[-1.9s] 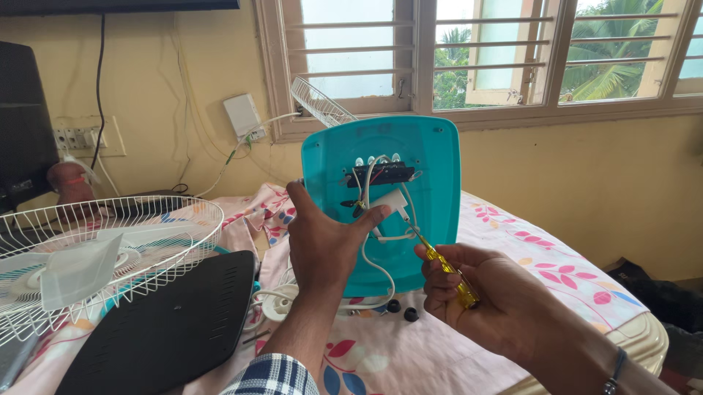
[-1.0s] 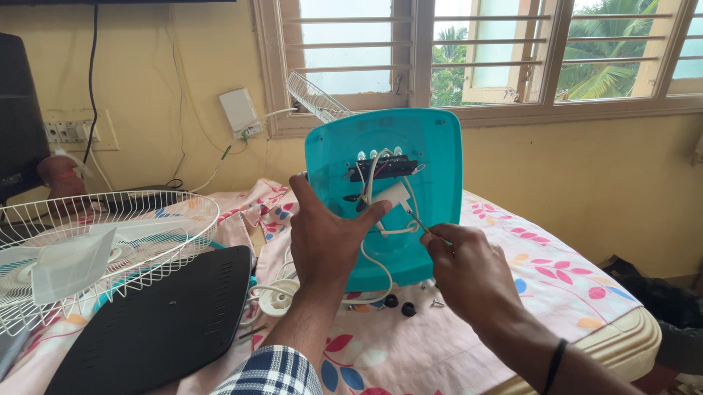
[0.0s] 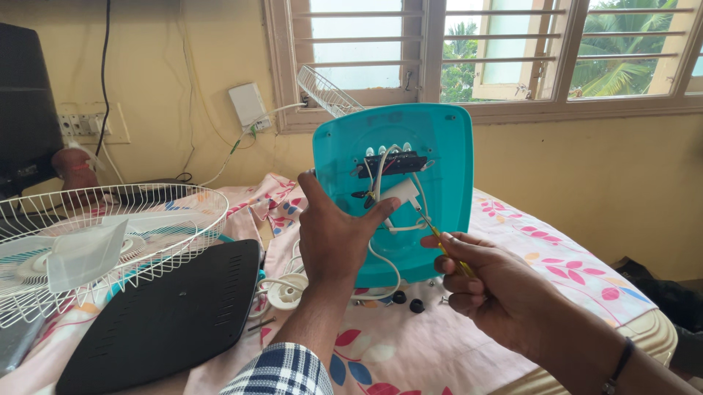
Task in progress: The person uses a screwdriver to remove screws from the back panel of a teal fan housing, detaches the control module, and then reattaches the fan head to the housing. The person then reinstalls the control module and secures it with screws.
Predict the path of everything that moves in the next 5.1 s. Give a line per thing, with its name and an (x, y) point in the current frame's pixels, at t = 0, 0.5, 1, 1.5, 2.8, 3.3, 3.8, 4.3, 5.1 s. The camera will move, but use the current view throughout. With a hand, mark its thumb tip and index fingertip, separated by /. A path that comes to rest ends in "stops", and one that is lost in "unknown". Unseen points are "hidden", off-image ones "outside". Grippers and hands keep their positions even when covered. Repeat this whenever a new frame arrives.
yellow-handled screwdriver: (456, 258) (437, 224) (453, 242) (446, 262) (460, 260) (447, 258) (457, 251) (440, 231) (437, 229)
right hand: (446, 231)/(423, 241) (436, 224)/(438, 223) (438, 239)/(443, 239) (444, 238)/(420, 247) (450, 242)/(433, 251) (440, 235)/(424, 247) (440, 243)/(442, 235) (439, 233)/(436, 238) (435, 230)/(435, 252)

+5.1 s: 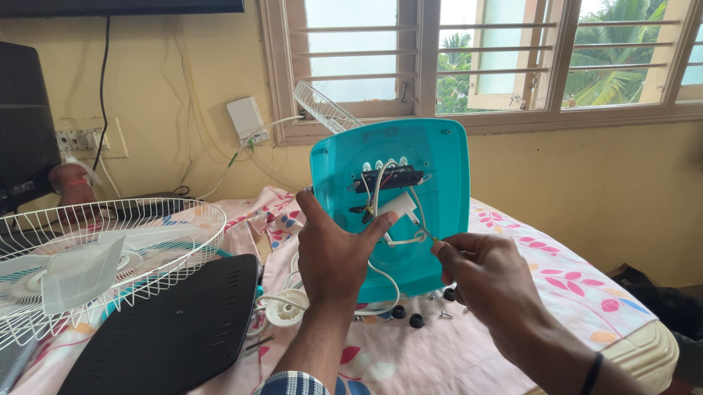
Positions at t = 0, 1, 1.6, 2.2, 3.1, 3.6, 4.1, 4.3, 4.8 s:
yellow-handled screwdriver: (436, 241) (457, 276) (451, 255) (460, 260) (440, 243) (462, 252) (467, 273) (463, 270) (460, 252)
right hand: (433, 243)/(434, 264) (454, 254)/(435, 261) (441, 256)/(445, 243) (461, 242)/(454, 248) (446, 242)/(441, 254) (443, 252)/(452, 240) (469, 257)/(454, 268) (460, 255)/(439, 257) (444, 250)/(446, 236)

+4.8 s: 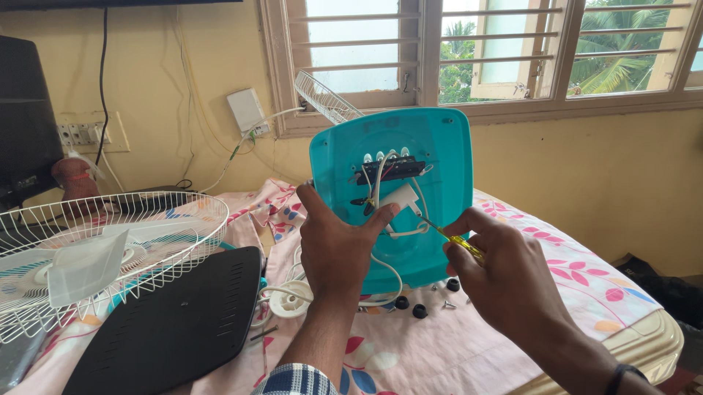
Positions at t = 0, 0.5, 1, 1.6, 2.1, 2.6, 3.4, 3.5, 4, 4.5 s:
yellow-handled screwdriver: (462, 245) (473, 261) (469, 262) (462, 253) (455, 276) (456, 252) (459, 250) (460, 252) (444, 242) (448, 254)
right hand: (446, 243)/(448, 229) (471, 238)/(454, 235) (460, 238)/(443, 250) (442, 250)/(444, 229) (438, 246)/(427, 256) (435, 252)/(450, 234) (439, 256)/(439, 233) (445, 256)/(443, 230) (445, 248)/(437, 256) (441, 261)/(439, 266)

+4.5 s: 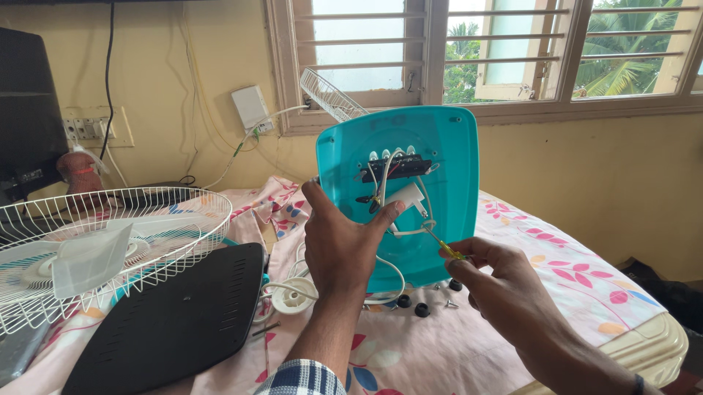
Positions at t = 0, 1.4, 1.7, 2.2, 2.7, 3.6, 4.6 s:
yellow-handled screwdriver: (450, 252) hidden hidden hidden hidden hidden (504, 282)
small silver screw: hidden (425, 214) (423, 212) (423, 215) (424, 213) hidden (477, 294)
right hand: (444, 260)/(441, 264) (457, 209)/(461, 226) (422, 215)/(426, 231) (421, 219)/(428, 233) (421, 212)/(427, 226) (437, 253)/(445, 266) (483, 286)/(484, 279)

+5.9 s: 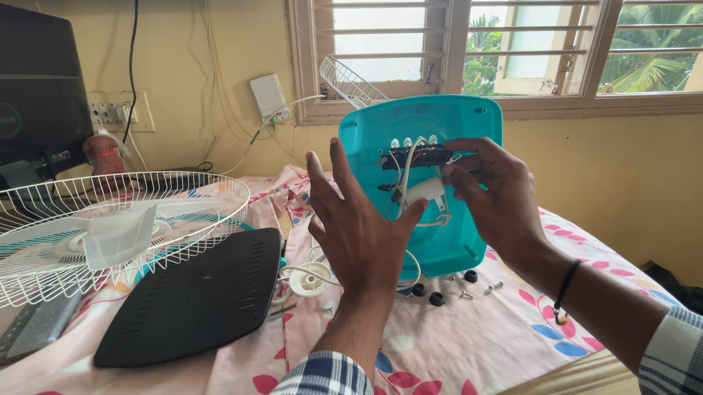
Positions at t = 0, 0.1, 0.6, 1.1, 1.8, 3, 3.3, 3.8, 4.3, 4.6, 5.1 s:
black switch control module with wires and capacitor: (417, 158) (417, 158) (418, 159) (423, 157) (474, 164) (474, 192) (483, 188) (475, 186) (472, 214) (453, 231) (412, 282)
left hand: (423, 204)/(329, 142) (426, 204)/(332, 142) (399, 175)/(369, 166) (396, 169)/(376, 154) (384, 207)/(378, 190) (412, 217)/(424, 226) (403, 213)/(412, 224) (405, 199)/(436, 213) (404, 200)/(415, 211) (389, 212)/(404, 226) (338, 215)/(345, 242)
right hand: (448, 172)/(447, 151) (452, 163)/(448, 151) (455, 158)/(453, 154) (460, 156)/(459, 152) (517, 164)/(512, 163) (519, 191)/(512, 196) (521, 183)/(515, 185) (508, 188)/(501, 189) (502, 208)/(498, 209) (503, 234)/(496, 240) (451, 308)/(450, 302)

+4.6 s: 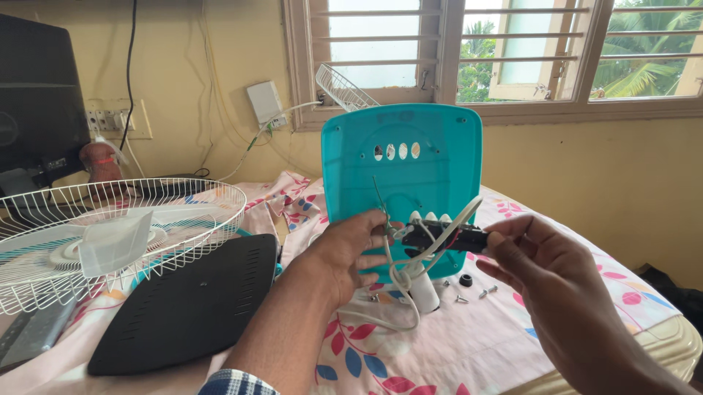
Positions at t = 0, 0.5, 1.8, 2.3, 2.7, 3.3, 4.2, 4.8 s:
teal fan housing: (401, 193) (401, 193) (401, 193) (411, 193) (410, 158) (373, 167) (372, 198) (340, 197)
black switch control module with wires and capacitor: (446, 236) (405, 289) (464, 298) stops
left hand: (385, 217)/(400, 230) (335, 220)/(342, 247) (331, 199)/(293, 185) (377, 220)/(346, 200) (346, 177)/(352, 182) (302, 148)/(316, 185) (294, 183)/(296, 197) (270, 184)/(285, 194)
right hand: (497, 238)/(490, 243) (447, 311)/(446, 305) (504, 194)/(518, 185) (456, 222)/(450, 225) (463, 185)/(457, 195) (461, 209)/(455, 204) (439, 204)/(441, 184) (444, 204)/(443, 179)

